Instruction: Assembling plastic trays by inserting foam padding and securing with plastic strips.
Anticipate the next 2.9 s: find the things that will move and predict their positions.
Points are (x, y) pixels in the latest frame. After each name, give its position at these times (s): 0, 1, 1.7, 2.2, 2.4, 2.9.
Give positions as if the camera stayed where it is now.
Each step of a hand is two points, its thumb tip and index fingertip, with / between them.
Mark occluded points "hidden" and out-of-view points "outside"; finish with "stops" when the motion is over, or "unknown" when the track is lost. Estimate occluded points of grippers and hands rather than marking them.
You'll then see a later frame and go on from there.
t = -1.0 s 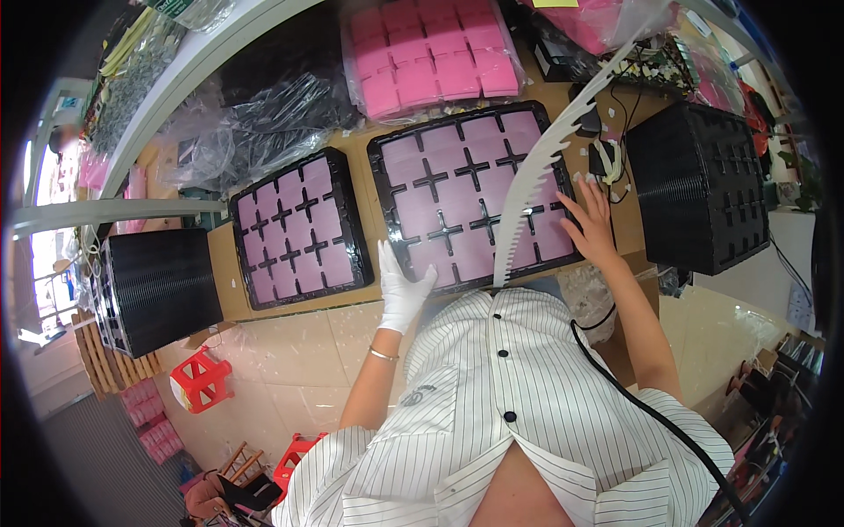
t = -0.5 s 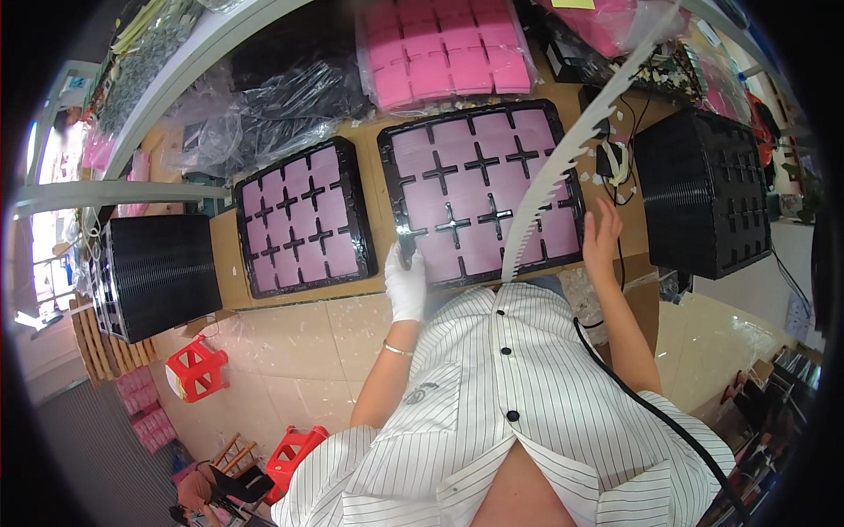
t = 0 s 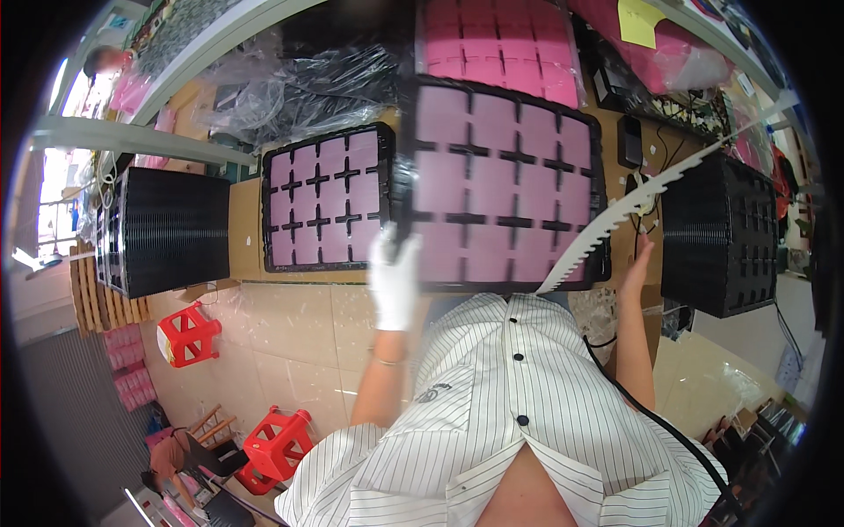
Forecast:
black plastic tray with pink foam pads: (501, 187) (319, 198) stops
long white serrated plastic strip: (633, 200) (633, 200) (633, 200) (633, 200) (633, 200) (609, 157)
left hand: (411, 238)/(390, 228) (388, 206)/(368, 188) (393, 200)/(374, 182) (391, 204)/(373, 185) (395, 203)/(374, 185) (508, 221)/(511, 217)
right hand: (651, 243)/(642, 231) (643, 252)/(635, 240) (646, 259)/(632, 247) (645, 263)/(630, 251) (642, 264)/(630, 254) (537, 260)/(534, 254)

